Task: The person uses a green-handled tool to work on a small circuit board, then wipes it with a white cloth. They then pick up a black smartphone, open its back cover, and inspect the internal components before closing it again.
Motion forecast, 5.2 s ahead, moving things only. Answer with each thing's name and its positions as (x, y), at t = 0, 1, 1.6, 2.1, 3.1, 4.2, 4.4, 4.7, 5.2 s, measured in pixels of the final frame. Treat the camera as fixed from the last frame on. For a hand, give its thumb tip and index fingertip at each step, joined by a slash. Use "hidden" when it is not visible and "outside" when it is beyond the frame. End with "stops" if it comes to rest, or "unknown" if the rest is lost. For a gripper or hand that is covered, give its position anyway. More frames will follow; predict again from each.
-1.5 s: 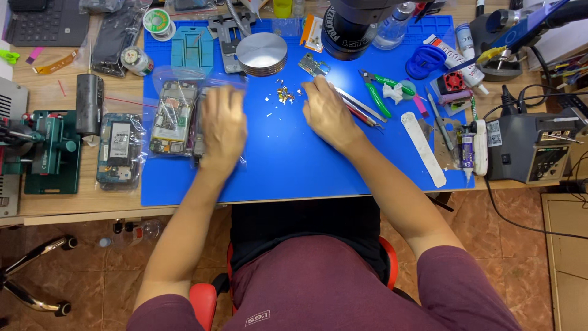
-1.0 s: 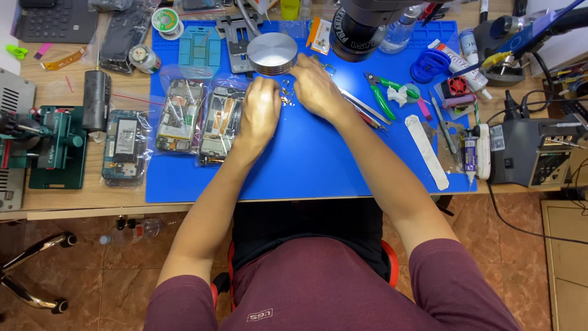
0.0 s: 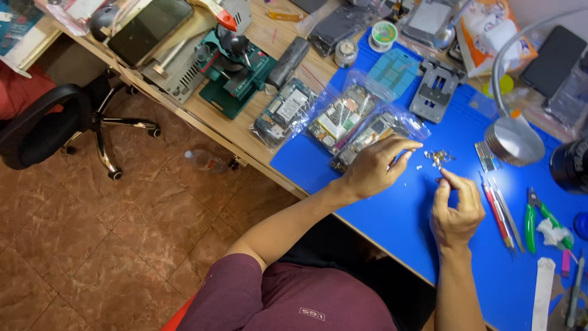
black smartphone: (150, 29) (173, 23) (215, 36) (364, 145) (362, 153) (360, 130) (377, 146) (394, 165) (412, 179)
clear phone case: (150, 29) (173, 23) (216, 37) (363, 145) (359, 150) (399, 183) (452, 206) (522, 227) (527, 237)
left hand: (409, 155)/(420, 144) (184, 41)/(158, 15) (232, 66)/outside (358, 166)/(365, 114) (363, 175)/(368, 121) (335, 99)/(391, 93) (357, 110)/(413, 118) (373, 123)/(433, 142) (416, 147)/(424, 148)
right hand: (449, 179)/(443, 170) (438, 191)/(434, 183) (393, 167)/(389, 165) (389, 157)/(381, 149) (395, 157)/(384, 143) (461, 190)/(441, 183) (518, 229)/(503, 217) outside/(583, 257) (415, 221)/(433, 195)

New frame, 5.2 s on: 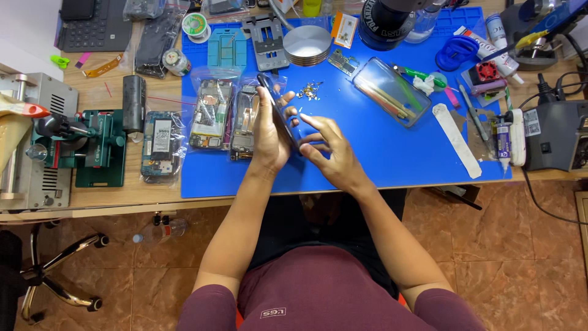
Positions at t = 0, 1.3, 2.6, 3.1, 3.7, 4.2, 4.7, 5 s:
black smartphone: (280, 117) (301, 98) (305, 104) (313, 108) (310, 110) (300, 110) (301, 108) (296, 110)
left hand: (257, 91)/(278, 85) (305, 102)/(274, 62) (300, 113)/(268, 70) (298, 120)/(273, 74) (291, 120)/(273, 77) (282, 121)/(275, 82) (277, 122)/(274, 86) (287, 118)/(281, 84)
right hand: (303, 147)/(303, 116) (317, 130)/(314, 105) (318, 138)/(317, 111) (316, 147)/(320, 105) (314, 150)/(319, 107) (311, 149)/(318, 111) (308, 149)/(317, 114) (308, 150)/(311, 116)

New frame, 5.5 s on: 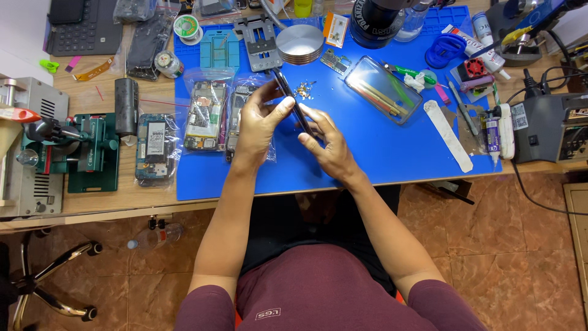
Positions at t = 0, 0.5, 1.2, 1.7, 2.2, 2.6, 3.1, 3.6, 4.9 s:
black smartphone: (294, 105) (307, 105) (289, 106) (306, 117) (305, 120) (297, 120) (287, 110) (290, 109) (288, 114)
left hand: (293, 99)/(279, 79) (277, 99)/(276, 80) (289, 105)/(291, 88) (319, 117)/(309, 95) (313, 125)/(306, 100) (301, 123)/(299, 95) (291, 135)/(285, 94) (297, 137)/(284, 85) (301, 138)/(281, 90)
right hand: (301, 135)/(301, 108) (334, 112)/(306, 112) (320, 115)/(315, 107) (311, 105)/(312, 73) (310, 115)/(315, 76) (309, 109)/(318, 72) (318, 121)/(334, 71) (327, 126)/(347, 70) (310, 124)/(311, 125)

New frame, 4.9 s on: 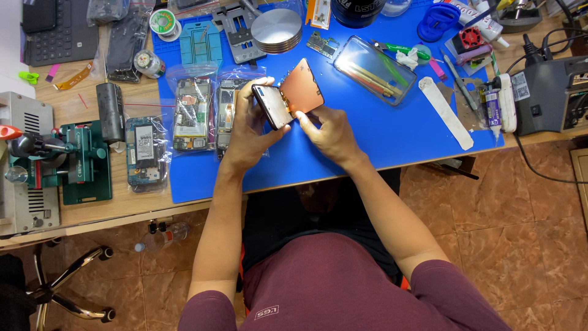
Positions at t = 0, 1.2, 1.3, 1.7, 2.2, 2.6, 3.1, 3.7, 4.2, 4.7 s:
black smartphone: (275, 106) (284, 110) (284, 111) (285, 113) (283, 112) (279, 111) (277, 112) (286, 122) (286, 118) (265, 107)
left hand: (290, 130)/(264, 81) (306, 125)/(272, 93) (306, 125)/(272, 93) (304, 125)/(270, 96) (303, 127)/(269, 97) (301, 124)/(263, 89) (300, 124)/(261, 91) (310, 128)/(272, 110) (309, 126)/(271, 105) (296, 122)/(253, 87)
right hand: (299, 113)/(300, 114) (310, 105)/(308, 111) (311, 105)/(308, 109) (305, 108)/(307, 107) (307, 109)/(305, 101) (306, 109)/(306, 109) (304, 108)/(305, 100) (304, 104)/(306, 98) (303, 105)/(304, 97) (292, 117)/(285, 105)

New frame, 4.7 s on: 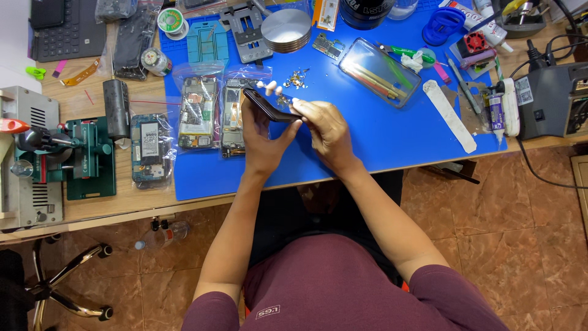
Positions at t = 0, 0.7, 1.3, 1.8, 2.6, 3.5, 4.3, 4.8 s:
black smartphone: (273, 107) (294, 102) (301, 100) (303, 98) (303, 105) (301, 107) (301, 98) (308, 111)
left hand: (303, 123)/(261, 87) (278, 105)/(272, 90) (293, 105)/(283, 89) (311, 110)/(293, 83) (301, 117)/(281, 83) (300, 119)/(279, 83) (317, 117)/(282, 77) (321, 138)/(291, 90)
right hand: (300, 117)/(292, 106) (325, 97)/(307, 94) (297, 138)/(313, 91) (317, 132)/(310, 95) (315, 130)/(307, 102) (316, 127)/(306, 100) (324, 130)/(309, 97) (309, 147)/(303, 96)

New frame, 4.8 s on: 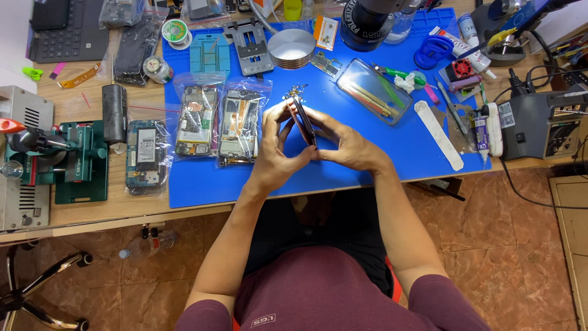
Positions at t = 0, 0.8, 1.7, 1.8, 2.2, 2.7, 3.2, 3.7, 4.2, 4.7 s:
black smartphone: (306, 123) (327, 125) (324, 122) (323, 121) (324, 117) (321, 116) (324, 115) (321, 117) stops
left hand: (318, 149)/(291, 102) (304, 151)/(290, 103) (302, 149)/(285, 98) (303, 148)/(285, 97) (306, 140)/(287, 90) (303, 130)/(288, 89) (305, 128)/(290, 89) (300, 132)/(288, 86) (296, 136)/(285, 87) (298, 137)/(287, 89)
right hand: (306, 158)/(302, 108) (312, 151)/(314, 103) (312, 149)/(314, 106) (313, 150)/(315, 106) (313, 149)/(314, 123) (313, 153)/(310, 121) (319, 147)/(313, 110) (315, 152)/(315, 107) stops

